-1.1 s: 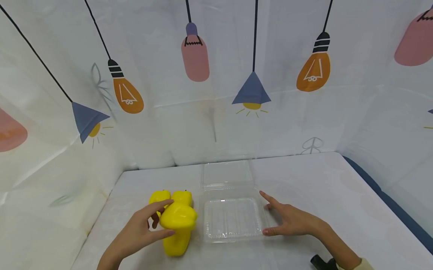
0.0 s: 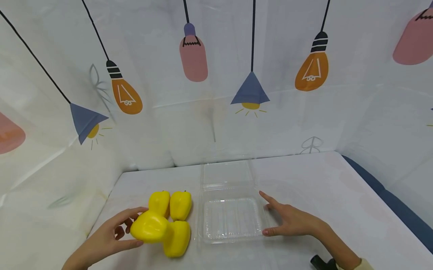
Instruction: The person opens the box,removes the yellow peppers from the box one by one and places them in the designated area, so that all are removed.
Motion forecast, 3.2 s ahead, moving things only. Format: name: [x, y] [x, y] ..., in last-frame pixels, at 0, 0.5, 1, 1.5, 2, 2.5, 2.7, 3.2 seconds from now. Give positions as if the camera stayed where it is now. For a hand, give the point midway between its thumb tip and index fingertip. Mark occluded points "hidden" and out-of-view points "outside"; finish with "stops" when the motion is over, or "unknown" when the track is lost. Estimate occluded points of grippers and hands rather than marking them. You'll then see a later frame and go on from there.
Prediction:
yellow bell pepper: [150, 227] [143, 230] [142, 235] [147, 239] [149, 240] [150, 241] [150, 241] hidden
left hand: [141, 228] [133, 231] [132, 236] [140, 239] [141, 238] stops

